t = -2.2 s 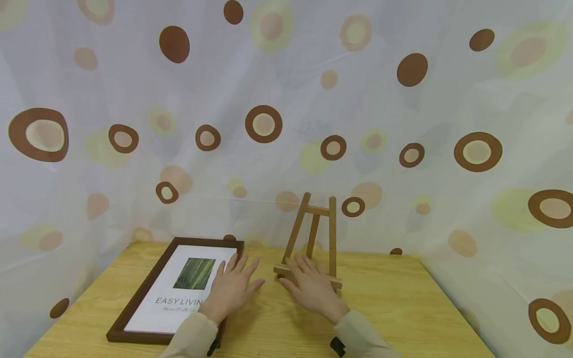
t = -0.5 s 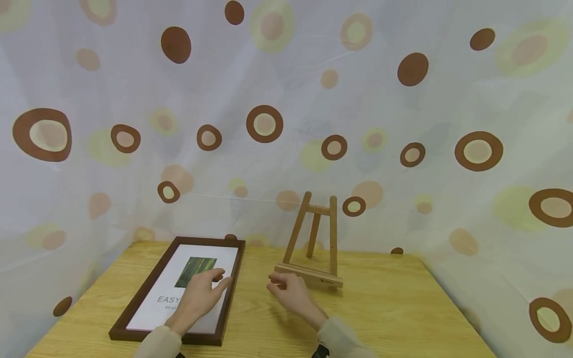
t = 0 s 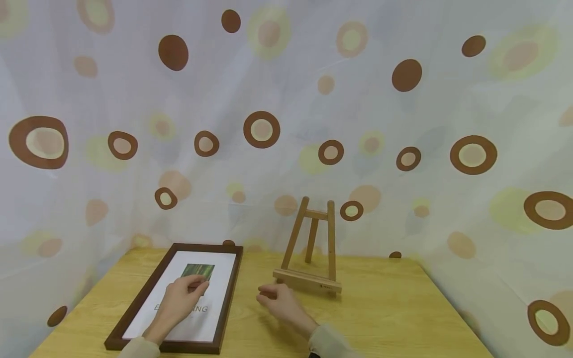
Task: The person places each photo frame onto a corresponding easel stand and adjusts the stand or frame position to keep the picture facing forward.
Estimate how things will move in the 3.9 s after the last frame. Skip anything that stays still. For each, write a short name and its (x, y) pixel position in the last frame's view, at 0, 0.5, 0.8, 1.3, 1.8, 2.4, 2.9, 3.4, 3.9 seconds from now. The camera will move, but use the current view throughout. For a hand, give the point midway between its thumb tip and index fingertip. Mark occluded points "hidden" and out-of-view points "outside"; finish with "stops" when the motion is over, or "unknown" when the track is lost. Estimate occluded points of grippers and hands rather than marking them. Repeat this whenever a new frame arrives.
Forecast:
brown wooden photo frame: (182, 292) (182, 292) (182, 292) (182, 292) (182, 292) (182, 292) (185, 290) (189, 286) (199, 273)
left hand: (217, 275) (196, 281) (180, 283) (154, 287) (145, 292) (147, 298) (149, 301) (152, 300) (158, 290)
right hand: (266, 287) (255, 298) (246, 303) (241, 307) (239, 307) (239, 307) (237, 308) (242, 311) (255, 303)

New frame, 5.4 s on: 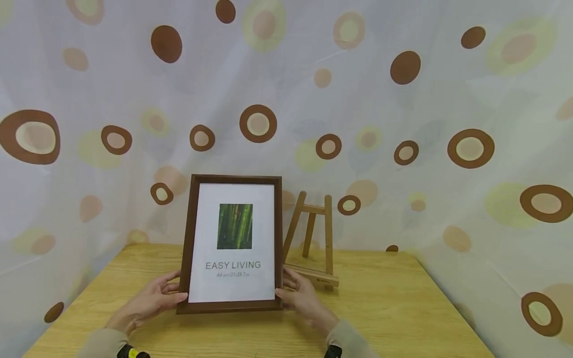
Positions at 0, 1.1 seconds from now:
brown wooden photo frame: (234, 243) (256, 227)
left hand: (196, 278) (222, 262)
right hand: (286, 273) (307, 264)

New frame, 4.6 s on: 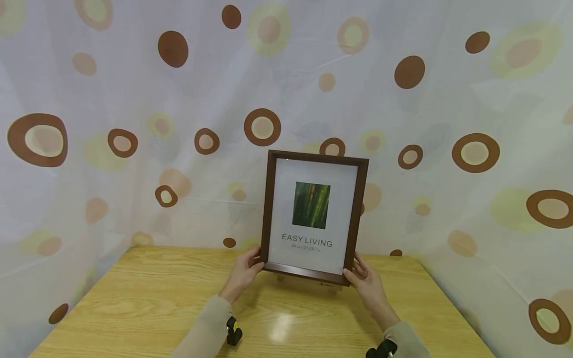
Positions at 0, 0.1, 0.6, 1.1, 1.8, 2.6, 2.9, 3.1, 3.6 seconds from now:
brown wooden photo frame: (311, 218) (312, 218) (315, 218) (315, 219) (315, 218) (308, 218) (303, 218) (301, 218) (294, 217)
small wooden easel stand: (309, 283) (309, 283) (309, 283) (309, 283) (307, 281) (303, 281) (299, 281) (297, 281) (291, 280)
left hand: (272, 251) (273, 251) (275, 251) (278, 253) (280, 254) (274, 258) (269, 258) (267, 258) (261, 257)
right hand: (353, 257) (353, 257) (355, 258) (350, 265) (349, 267) (344, 264) (340, 263) (338, 262) (332, 261)

